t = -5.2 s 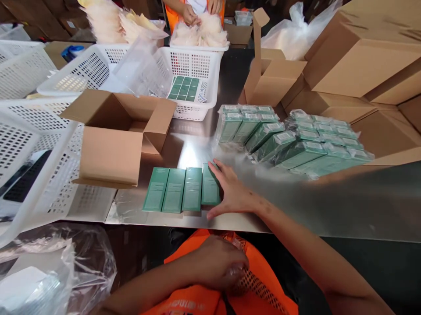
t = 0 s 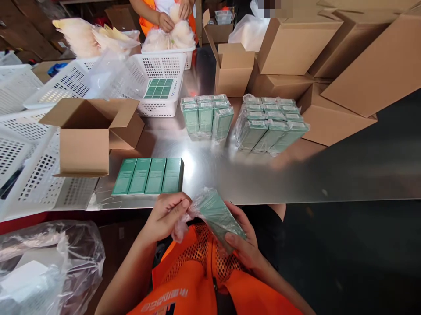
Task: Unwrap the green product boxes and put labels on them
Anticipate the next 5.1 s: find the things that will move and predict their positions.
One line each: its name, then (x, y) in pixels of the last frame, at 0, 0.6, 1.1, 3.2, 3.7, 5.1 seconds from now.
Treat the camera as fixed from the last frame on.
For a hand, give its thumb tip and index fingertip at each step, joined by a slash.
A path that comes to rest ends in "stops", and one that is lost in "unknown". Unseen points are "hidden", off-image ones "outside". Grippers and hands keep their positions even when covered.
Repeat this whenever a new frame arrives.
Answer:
green product box: (219, 219) (209, 224) (204, 228) (186, 173) stops
green product box: (222, 123) (222, 123) (222, 123) (215, 135) (210, 200) (215, 211)
crumpled clear plastic wrap: (181, 227) (176, 222) (177, 211) hidden (181, 209) (176, 221)
left hand: (192, 202)/(187, 214) (193, 209)/(193, 200) (193, 225)/(201, 202) unknown

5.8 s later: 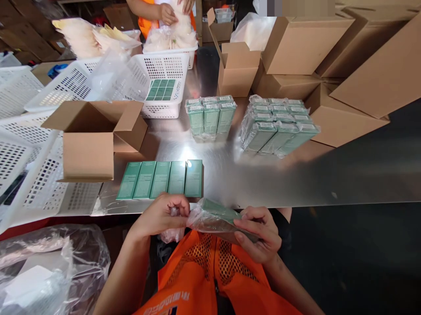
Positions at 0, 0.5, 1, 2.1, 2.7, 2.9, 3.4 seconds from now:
green product box: (220, 220) (221, 221) (221, 225) (216, 213) (230, 209) (226, 232) (215, 269)
crumpled clear plastic wrap: (172, 233) (176, 235) (185, 229) (201, 233) (205, 216) (204, 225) (200, 248)
left hand: (192, 219)/(188, 217) (200, 225)/(200, 216) (199, 218)/(201, 214) (215, 199)/(205, 206) (213, 205)/(215, 211) (218, 208)/(219, 213) (209, 227)/(214, 221)
right hand: (239, 228)/(238, 220) (236, 232)/(233, 224) (232, 237)/(227, 228) (231, 218)/(230, 213) (239, 204)/(233, 196) (224, 202)/(227, 200) (224, 262)/(223, 231)

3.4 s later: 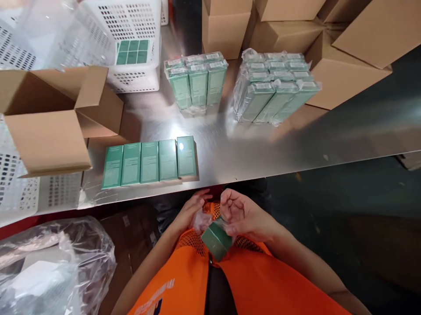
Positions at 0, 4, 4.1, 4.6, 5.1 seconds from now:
green product box: (113, 166) (89, 180) stops
green product box: (132, 164) (108, 167) (105, 171) stops
green product box: (150, 162) (128, 167) (124, 168) stops
green product box: (168, 159) (146, 166) stops
green product box: (187, 157) (164, 163) stops
green product box: (218, 239) (181, 158) stops
green product box: (180, 88) (180, 88) (180, 88) (173, 103) (210, 175)
left hand: (208, 201)/(213, 195) (139, 183)/(141, 170) (137, 185)/(132, 168) (154, 191)/(138, 178) (204, 160)/(203, 146)
right hand: (227, 232)/(223, 203) (166, 199)/(159, 162) (164, 171)/(161, 134) (185, 107)/(170, 89) (217, 206)/(232, 160)

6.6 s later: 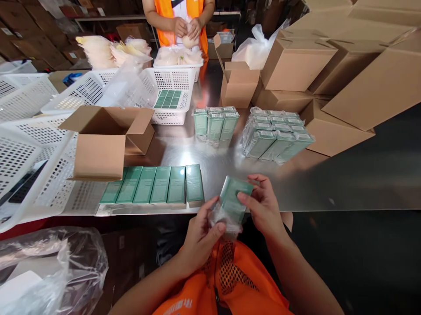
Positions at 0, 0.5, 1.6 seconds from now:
green product box: (232, 203) (212, 184) (206, 182)
left hand: (224, 222)/(220, 201) (174, 215)/(179, 217) (172, 208)/(177, 203)
right hand: (237, 198)/(245, 182) (204, 206)/(206, 169) (203, 150)/(201, 133)

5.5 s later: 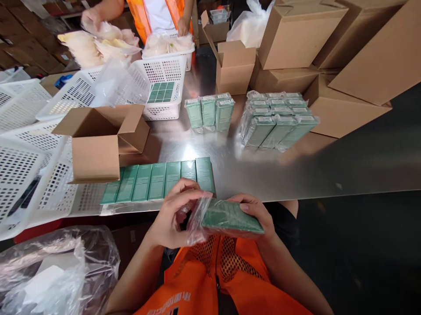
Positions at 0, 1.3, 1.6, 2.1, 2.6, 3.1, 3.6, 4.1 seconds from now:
green product box: (230, 218) (230, 214) (235, 209) (218, 217) (224, 162) (207, 170) stops
green product box: (224, 116) (224, 116) (224, 116) (224, 116) (224, 116) (224, 116) (223, 126) (212, 192)
crumpled clear plastic wrap: (197, 224) (215, 223) (230, 216) (216, 224) (235, 246) (211, 253) (190, 232) (193, 210)
left hand: (210, 237)/(212, 198) (205, 202)/(212, 198) (226, 214)/(225, 219) (213, 207)/(209, 186) (218, 259)/(208, 267) (218, 259)/(195, 259) (205, 226)/(208, 227) (184, 183)/(190, 163)
right hand: (237, 205)/(229, 204) (251, 211)/(241, 209) (258, 210)/(249, 206) (227, 197)/(221, 187) (239, 143)/(234, 146) (221, 148)/(224, 140) (228, 126)/(221, 120) (225, 201)/(219, 184)

